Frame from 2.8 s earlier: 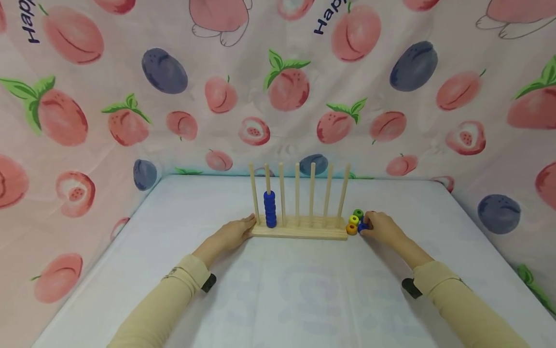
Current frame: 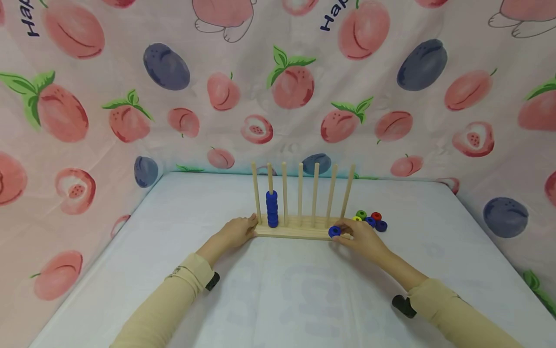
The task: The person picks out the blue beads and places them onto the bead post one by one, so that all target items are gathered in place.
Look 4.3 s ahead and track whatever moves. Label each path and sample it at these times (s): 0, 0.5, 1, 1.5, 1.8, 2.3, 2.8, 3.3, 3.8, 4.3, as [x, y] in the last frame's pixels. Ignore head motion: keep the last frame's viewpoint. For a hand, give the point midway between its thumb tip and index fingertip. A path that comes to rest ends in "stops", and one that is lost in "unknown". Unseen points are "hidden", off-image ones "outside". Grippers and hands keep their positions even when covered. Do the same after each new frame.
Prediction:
blue bead: [334, 232] [325, 231] [316, 225] [304, 220] [296, 217] [286, 210] [283, 196] [275, 183] [272, 168] [270, 162]
right hand: [334, 234] [324, 232] [315, 226] [303, 221] [295, 218] [286, 210] [284, 197] [276, 184] [274, 169] [272, 163]

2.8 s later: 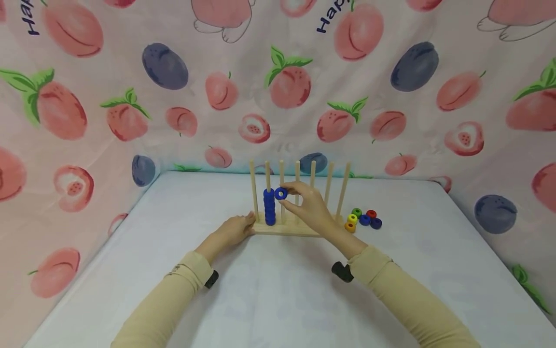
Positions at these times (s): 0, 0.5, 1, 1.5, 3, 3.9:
blue bead: [281, 193] [272, 181] [270, 166] [268, 160] [266, 160] [269, 186]
right hand: [281, 194] [274, 182] [271, 167] [269, 161] stops

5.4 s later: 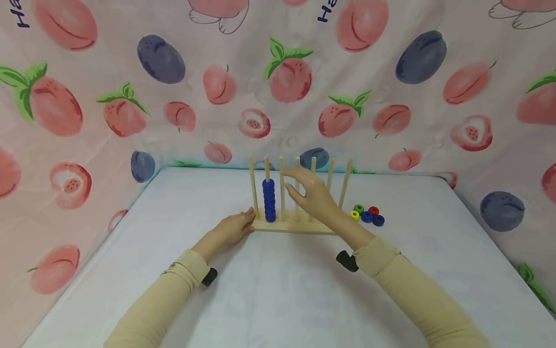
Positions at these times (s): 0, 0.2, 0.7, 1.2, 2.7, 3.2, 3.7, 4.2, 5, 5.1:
right hand: [285, 178] [290, 185] [301, 207] [327, 218] [369, 215] [370, 217] [369, 216] [367, 218] stops

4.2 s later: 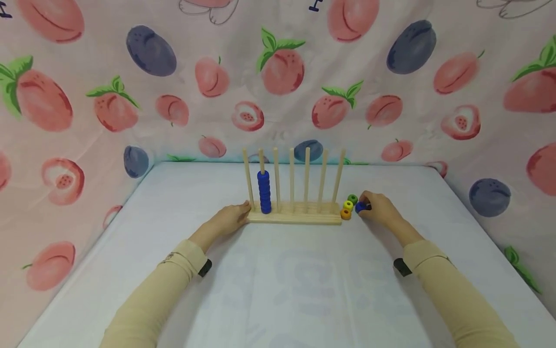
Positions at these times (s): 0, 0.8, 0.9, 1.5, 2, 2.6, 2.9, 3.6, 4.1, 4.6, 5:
blue bead: [361, 207] [358, 205] [356, 205] [342, 205] [336, 206] [326, 208] [321, 208] [303, 203] [290, 191] [278, 177] [271, 170]
right hand: [361, 207] [358, 206] [357, 206] [342, 206] [337, 208] [327, 208] [322, 209] [304, 205] [290, 192] [279, 179] [271, 170]

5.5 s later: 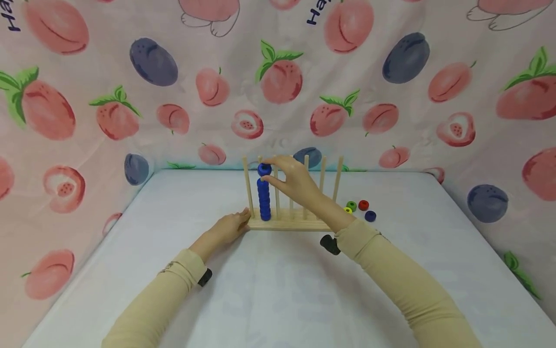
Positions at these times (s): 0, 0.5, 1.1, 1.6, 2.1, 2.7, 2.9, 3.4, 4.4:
blue bead: [264, 169] [264, 163] [262, 154] [260, 153] [260, 155] [262, 174] stops
right hand: [264, 170] [264, 163] [261, 154] [259, 154] [258, 156] [260, 158] [259, 157] [263, 165] [284, 197]

